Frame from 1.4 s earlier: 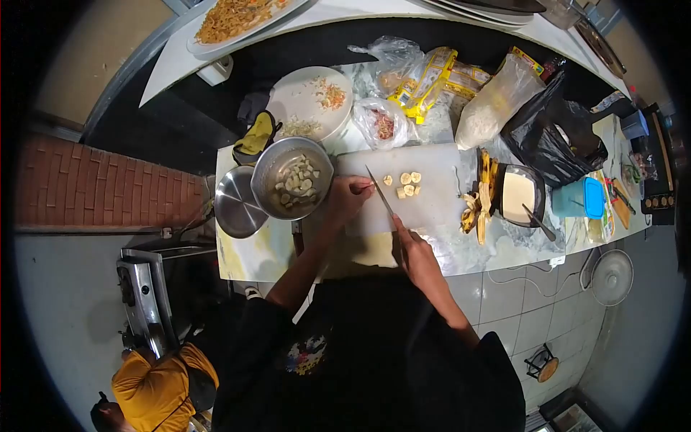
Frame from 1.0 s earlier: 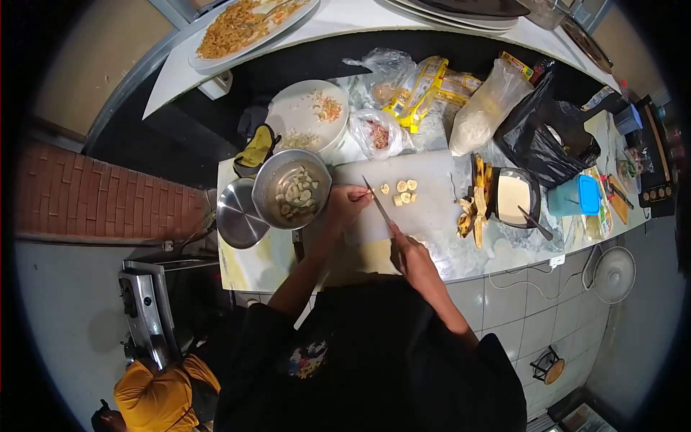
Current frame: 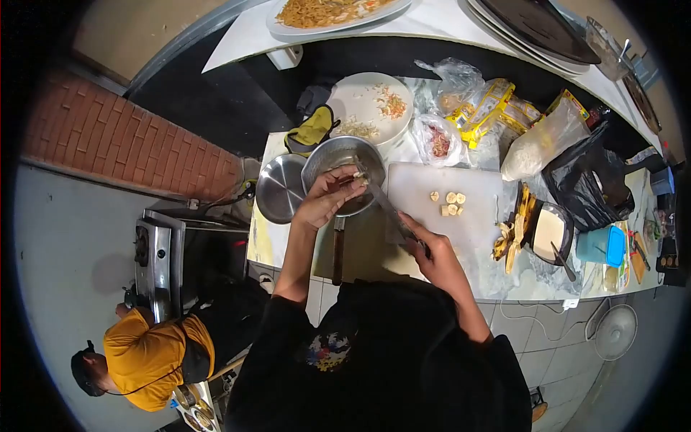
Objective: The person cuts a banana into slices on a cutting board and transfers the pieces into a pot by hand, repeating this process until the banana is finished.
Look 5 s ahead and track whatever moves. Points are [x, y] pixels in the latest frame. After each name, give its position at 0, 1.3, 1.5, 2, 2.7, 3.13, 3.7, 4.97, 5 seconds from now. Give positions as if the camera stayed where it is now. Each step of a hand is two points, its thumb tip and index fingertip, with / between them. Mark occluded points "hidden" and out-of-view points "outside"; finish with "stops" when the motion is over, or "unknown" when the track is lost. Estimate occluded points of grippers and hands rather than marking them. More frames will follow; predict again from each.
kitchen knife: [393, 214] [410, 212] [406, 213] [451, 209] [455, 237] [442, 231] [438, 231] [452, 233] [452, 234]
banana slice: [360, 179] [380, 172] hidden hidden hidden hidden hidden hidden hidden
left hand: [355, 186]/[358, 169] [372, 176]/[369, 159] [376, 178]/[370, 156] [373, 169]/[376, 154] [421, 203]/[429, 191] [420, 206]/[427, 187] [423, 204]/[423, 187] stops
right hand: [410, 244]/[402, 213] [422, 242]/[417, 211] [417, 241]/[414, 209] [457, 244]/[462, 212] [458, 277]/[467, 243] [445, 276]/[451, 237] [442, 275]/[446, 237] [455, 277]/[461, 237] [455, 277]/[461, 237]

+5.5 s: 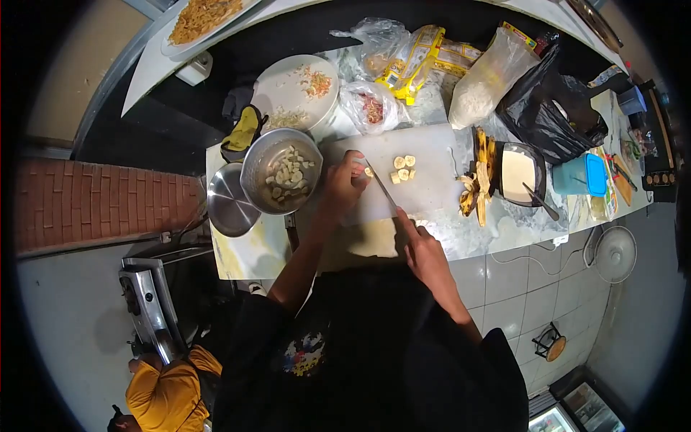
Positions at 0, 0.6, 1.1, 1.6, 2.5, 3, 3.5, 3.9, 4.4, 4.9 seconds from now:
kitchen knife: [392, 202] [389, 201] [388, 200] [389, 201] [396, 212] [346, 196] [409, 177] [435, 206] [408, 205] [402, 212]
banana slice: [368, 172] [368, 171] [370, 171] [367, 171] [366, 170] [292, 161] hidden hidden hidden hidden
banana slice: [395, 177] [395, 177] [395, 177] [395, 177] [395, 177] [395, 177] [395, 177] [395, 178] [378, 170] [377, 171]
left hand: [366, 182]/[363, 158] [365, 180]/[361, 157] [366, 178]/[360, 156] [369, 179]/[360, 155] [366, 180]/[361, 156] [291, 173]/[283, 155] [320, 168]/[316, 150] [396, 187]/[398, 169] [377, 178]/[375, 165] [369, 192]/[368, 173]
right hand: [411, 247]/[402, 207] [406, 246]/[399, 205] [413, 249]/[397, 203] [411, 252]/[398, 208] [410, 233]/[402, 203] [369, 215]/[349, 185] [425, 204]/[417, 170] [444, 238]/[446, 205] [420, 237]/[419, 205] [413, 243]/[412, 209]

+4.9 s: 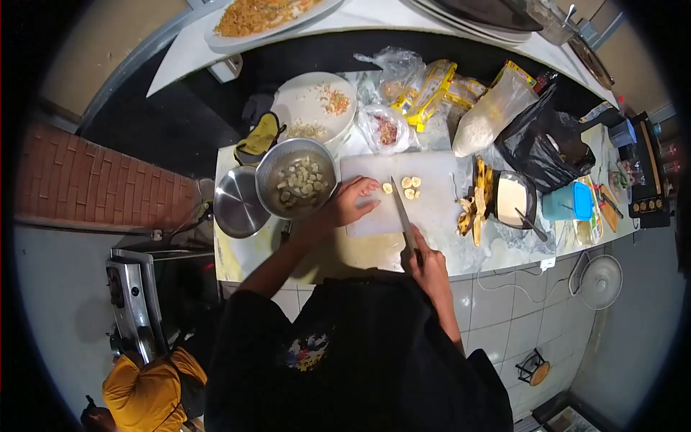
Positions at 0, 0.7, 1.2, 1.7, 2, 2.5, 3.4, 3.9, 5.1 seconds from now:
kitchen knife: [407, 227] [407, 232] [393, 233] [400, 224] [402, 230] [393, 230] [390, 219] stops
banana slice: [387, 188] [387, 196] [386, 206] [385, 203] [393, 204] [387, 203] stops
left hand: [378, 207]/[379, 189] [386, 203]/[383, 192] [379, 211]/[380, 200] [386, 209]/[387, 200] [386, 210]/[392, 200] [386, 210]/[387, 196] [380, 211]/[382, 199] stops
right hand: [415, 257]/[416, 224] [408, 259]/[416, 231] [391, 266]/[401, 239] [402, 261]/[410, 228] [403, 267]/[411, 235] [395, 264]/[404, 234] [386, 258]/[396, 223] [384, 256]/[393, 221] [385, 254]/[392, 220]

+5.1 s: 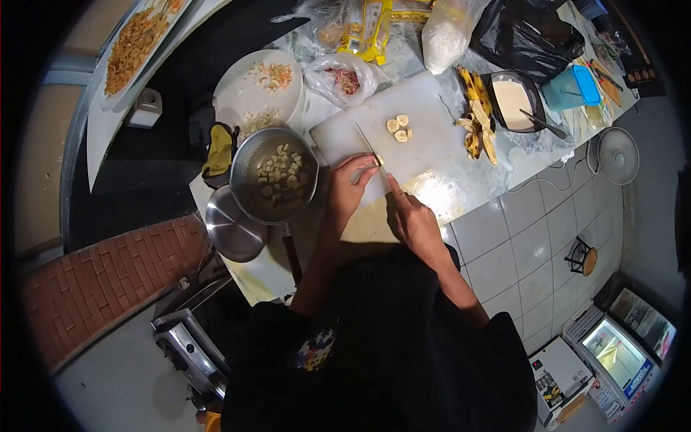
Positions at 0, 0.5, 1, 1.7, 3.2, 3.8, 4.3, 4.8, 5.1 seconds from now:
kitchen knife: [384, 173] [385, 172] [388, 170] [384, 180] [397, 178] [397, 177] [399, 174] stops
banana slice: [378, 161] [378, 161] [377, 167] hidden [371, 156] [374, 158] [366, 153] [374, 151] [372, 150]
left hand: [375, 169]/[371, 156] [375, 169]/[372, 155] [378, 171]/[368, 147] [358, 164]/[370, 149] [372, 164]/[368, 149] [374, 165]/[372, 152] [368, 160]/[363, 147] [377, 156]/[370, 145] [377, 158]/[371, 145]
right hand: [401, 212]/[393, 174] [402, 212]/[393, 174] [402, 214]/[398, 175] [399, 208]/[396, 177] [408, 208]/[405, 176] [408, 207]/[405, 174] [410, 206]/[408, 173] stops

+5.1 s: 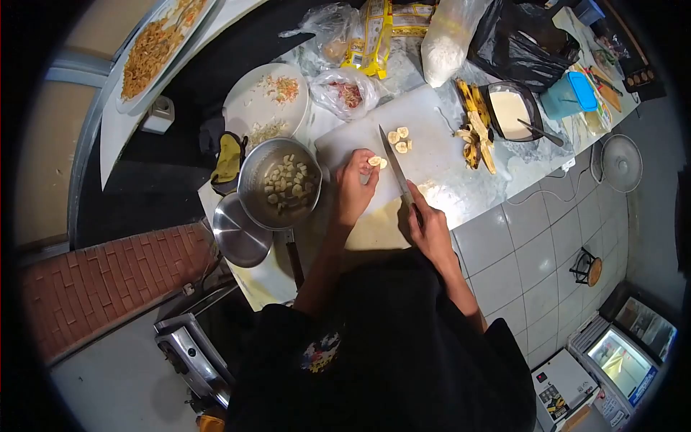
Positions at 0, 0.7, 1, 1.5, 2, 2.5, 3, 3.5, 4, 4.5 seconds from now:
kitchen knife: [403, 181] [396, 184] [389, 185] [386, 186] [385, 187] [394, 181] [391, 182] [387, 186] [385, 185] [393, 182]
left hand: [378, 169]/[373, 156] [368, 174]/[365, 159] [368, 173]/[363, 159] [368, 172]/[364, 160] [367, 173]/[363, 161] [372, 167]/[363, 150] [369, 171]/[358, 148] stops
right hand: [413, 213]/[412, 183] [406, 214]/[403, 184] [403, 218]/[399, 186] [401, 221]/[395, 187] [400, 224]/[394, 189] [409, 215]/[404, 182] [409, 216]/[401, 184] [403, 219]/[396, 189] [405, 222]/[394, 184] [411, 215]/[403, 184]

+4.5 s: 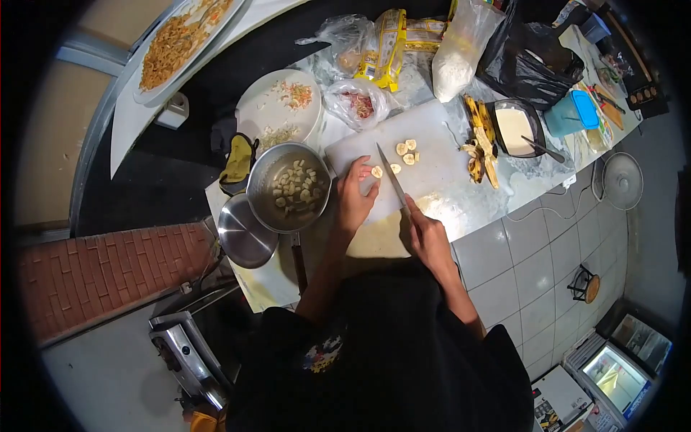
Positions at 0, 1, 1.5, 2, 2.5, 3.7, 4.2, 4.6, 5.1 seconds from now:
kitchen knife: [399, 192] [384, 199] [332, 195] [415, 179] [413, 197] [401, 193] stops
banana slice: [377, 172] [354, 167] hidden hidden hidden hidden hidden hidden hidden
left hand: [378, 183]/[368, 155] [360, 178]/[349, 155] [289, 191]/[283, 180] [380, 181]/[377, 163] [394, 177]/[384, 173] [389, 186]/[386, 173] stops
right hand: [415, 225]/[409, 194] [401, 220]/[390, 197] [360, 215]/[344, 190] [432, 213]/[426, 183] [424, 235]/[423, 201] [414, 234]/[410, 197] stops

